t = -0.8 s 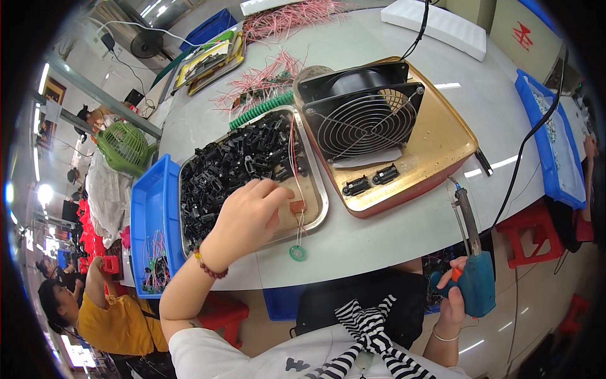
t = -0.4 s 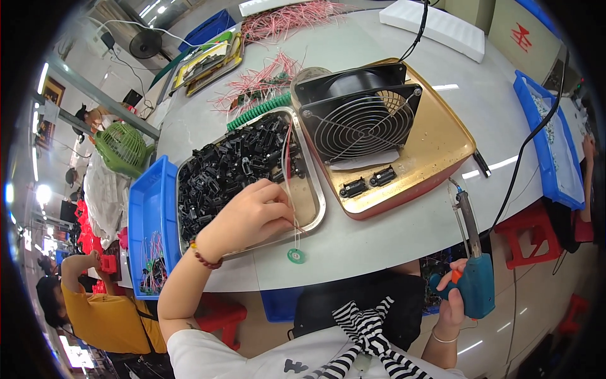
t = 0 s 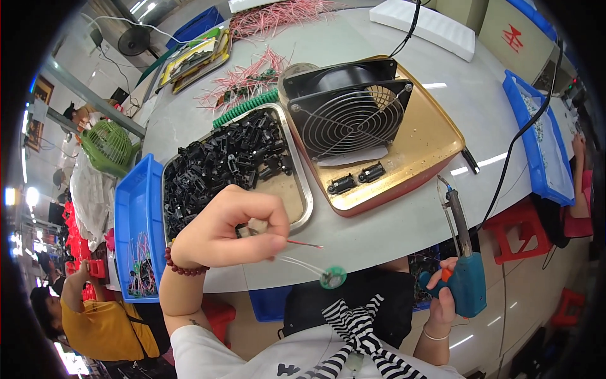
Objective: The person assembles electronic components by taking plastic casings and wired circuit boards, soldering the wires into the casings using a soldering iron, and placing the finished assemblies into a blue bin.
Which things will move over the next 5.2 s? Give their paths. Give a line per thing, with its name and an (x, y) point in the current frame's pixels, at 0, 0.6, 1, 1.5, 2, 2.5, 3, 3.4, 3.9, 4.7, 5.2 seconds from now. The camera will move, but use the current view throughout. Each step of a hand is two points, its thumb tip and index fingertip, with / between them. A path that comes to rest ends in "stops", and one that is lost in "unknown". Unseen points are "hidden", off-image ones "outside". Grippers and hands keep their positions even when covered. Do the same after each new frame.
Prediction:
teal soldering gun: (467, 270) (468, 277) (469, 277) (468, 278) (465, 278) (434, 280) (425, 276) (427, 273) (427, 270) (439, 271) hidden
green circuit board with wires and round disc: (256, 227) (338, 234) (338, 234) (318, 206) (308, 186) (304, 182) (304, 184) (304, 184) (303, 183) (303, 184) (307, 191)
left hand: (276, 252)/(268, 250) (347, 236)/(365, 222) (346, 252)/(342, 229) (340, 216)/(339, 206) (325, 189)/(326, 185) (322, 179)/(319, 174) (320, 182)/(316, 178) (319, 182)/(315, 179) (317, 182)/(316, 177) (316, 184)/(315, 178) (324, 198)/(327, 185)
right hand: (443, 290)/(450, 260) (440, 295)/(450, 263) (438, 295)/(449, 264) (438, 298)/(450, 265) (436, 298)/(448, 266) (407, 297)/(418, 273) (396, 293)/(405, 276) (399, 292)/(404, 276) (399, 289)/(404, 273) (410, 294)/(419, 261) unknown

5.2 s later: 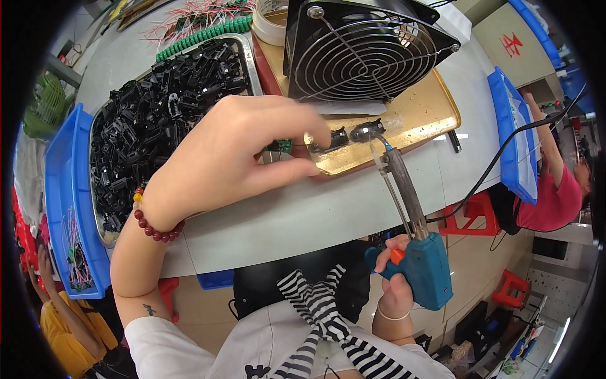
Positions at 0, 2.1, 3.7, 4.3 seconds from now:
teal soldering gun: hidden (420, 254) (452, 239) (443, 227)
green circuit board with wires and round disc: (277, 146) hidden (42, 110) (64, 261)
black plastic casing: (334, 139) (334, 139) (130, 110) hidden
left hand: (301, 158)/(308, 140) (277, 140)/(284, 131) (46, 125)/(61, 114) (57, 257)/(55, 257)

